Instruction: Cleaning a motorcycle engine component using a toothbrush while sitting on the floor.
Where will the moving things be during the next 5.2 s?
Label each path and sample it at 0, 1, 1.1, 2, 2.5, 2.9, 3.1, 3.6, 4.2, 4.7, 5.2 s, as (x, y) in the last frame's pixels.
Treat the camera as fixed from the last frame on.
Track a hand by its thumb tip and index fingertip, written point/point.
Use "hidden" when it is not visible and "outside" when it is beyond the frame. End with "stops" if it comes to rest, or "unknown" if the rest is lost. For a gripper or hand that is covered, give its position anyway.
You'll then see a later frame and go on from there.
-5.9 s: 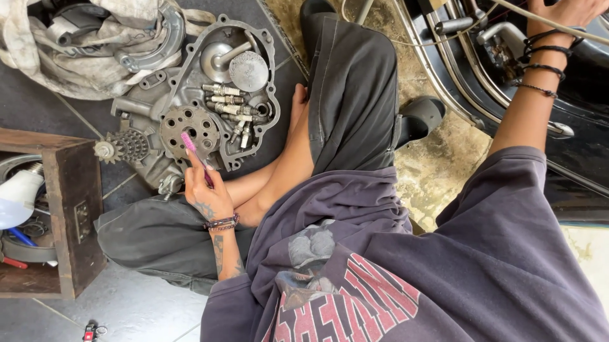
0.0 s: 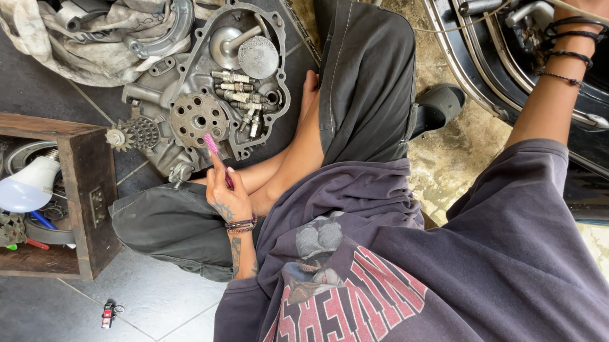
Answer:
pink toothbrush: (220, 161) (209, 159) (203, 157) (209, 158) (207, 158) (213, 148) (229, 156) (245, 158) (244, 145) (253, 145) (253, 142)
left hand: (228, 169)/(212, 149) (218, 164)/(199, 146) (212, 162)/(191, 144) (208, 160)/(182, 139) (221, 152)/(171, 152) (219, 152)/(221, 150) (221, 147)/(233, 149) (225, 140)/(238, 151) (223, 137)/(239, 151) (221, 137)/(231, 147) (225, 135)/(233, 144)

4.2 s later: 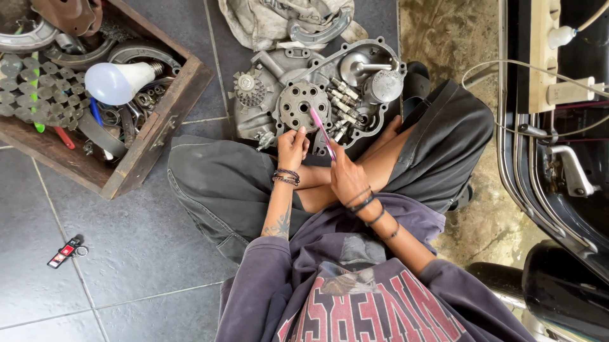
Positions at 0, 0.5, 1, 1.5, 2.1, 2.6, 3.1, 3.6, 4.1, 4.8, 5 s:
pink toothbrush: (327, 143) (332, 146) (335, 144) (336, 156) (331, 143) (324, 152) (320, 114) (318, 113) (316, 111) (350, 143) (343, 158)
round metal clutch plate with holes: (304, 106) (303, 106) (305, 107) (304, 109) (305, 109) (305, 108) (307, 109) (308, 108) (310, 107) (331, 119) (341, 124)
left hand: (303, 127)/(307, 145) (300, 126)/(302, 138) (302, 126)/(303, 137) (304, 127)/(305, 143) (304, 127)/(306, 145) (305, 128)/(307, 144) (307, 126)/(310, 142) (305, 130)/(306, 139) (309, 127)/(310, 143) (312, 132)/(308, 142) (318, 132)/(312, 141)
right hand: (335, 165)/(329, 142) (337, 167)/(334, 144) (340, 165)/(338, 144) (342, 178)/(338, 156) (337, 164)/(333, 141) (331, 171)/(326, 150) (338, 126)/(333, 119) (304, 108)/(304, 103) (331, 123)/(330, 122) (365, 161)/(359, 148) (357, 180)/(350, 164)

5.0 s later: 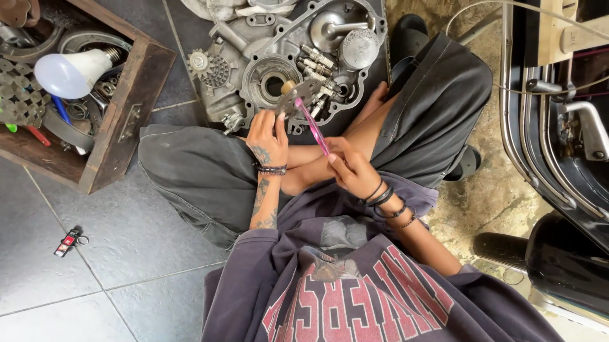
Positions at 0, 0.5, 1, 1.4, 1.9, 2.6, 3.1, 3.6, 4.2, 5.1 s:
pink toothbrush: (317, 134) (332, 152) (341, 187) (583, 178) (599, 122) hidden hidden (573, 141) (386, 173) (389, 184)
round metal clutch plate with holes: (298, 97) (318, 122) (290, 122) (248, 143) (244, 146) (245, 144) (244, 144) (249, 145) (331, 158) (355, 162)
left hand: (282, 109)/(279, 120) (318, 128)/(302, 137) (289, 124)/(278, 138) (224, 129)/(240, 122) (224, 124)/(241, 120) (226, 122)/(243, 119) (226, 124)/(241, 120) (230, 125)/(248, 124) (319, 146)/(307, 143) (337, 141)/(333, 161)
right hand: (334, 157)/(325, 140) (327, 164)/(329, 145) (340, 186)/(339, 188) (600, 172)/(576, 162) (607, 116)/(605, 115) (592, 86)/outside (598, 81)/outside outside (383, 173)/(374, 170) (390, 183)/(387, 185)

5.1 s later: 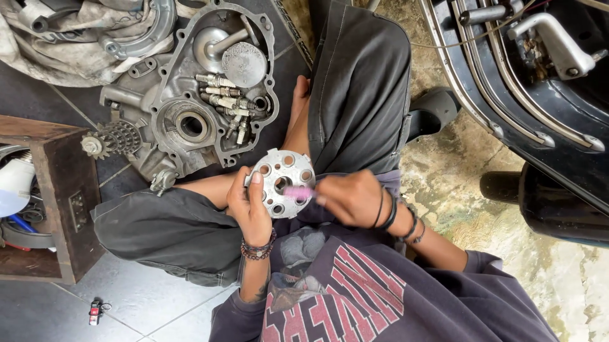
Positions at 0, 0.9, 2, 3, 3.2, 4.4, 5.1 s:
pink toothbrush: (324, 196) (361, 172) (519, 17) (524, 8) (524, 8) (364, 166) (311, 200)
round metal clutch plate with holes: (283, 184) (275, 193) (272, 196) (274, 197) (273, 198) (269, 179) (267, 197)
left hand: (255, 172)/(261, 191) (241, 176)/(249, 200) (240, 187)/(249, 201) (243, 186)/(251, 201) (243, 187)/(251, 202) (252, 179)/(247, 164) (255, 183)/(251, 180)
right hand: (322, 196)/(324, 196) (351, 179)/(357, 180) outside outside/(524, 0) outside (363, 166)/(354, 147) (321, 209)/(314, 198)

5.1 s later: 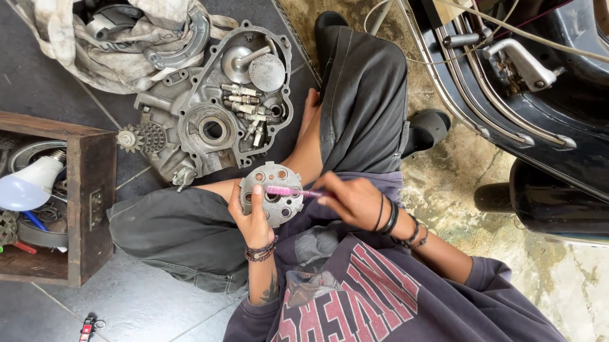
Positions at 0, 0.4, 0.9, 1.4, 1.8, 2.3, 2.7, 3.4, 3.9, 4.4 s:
pink toothbrush: (314, 194) (322, 176) (283, 207) (278, 219) (277, 203) (296, 193) (299, 178) (297, 179) (284, 196) (289, 190)
round metal clutch plate with holes: (271, 194) (268, 194) (262, 212) (253, 234) (250, 242) (248, 243) (241, 233) (234, 215) (235, 192) (216, 217)
left hand: (261, 180)/(256, 178) (226, 191)/(236, 179) (225, 204)/(231, 188) (209, 229)/(228, 212) (202, 237)/(219, 217) (205, 236)/(223, 214) (201, 234)/(213, 209) (181, 215)/(196, 192) (204, 201)/(208, 185) (184, 220)/(192, 214)
right hand: (323, 202)/(317, 192) (336, 193)/(324, 179) (299, 209)/(288, 203) (275, 224)/(287, 209) (272, 217)/(281, 199) (291, 209)/(299, 189) (297, 191)/(306, 176) (293, 182)/(297, 174) (296, 208)/(289, 210) (297, 203)/(292, 202)

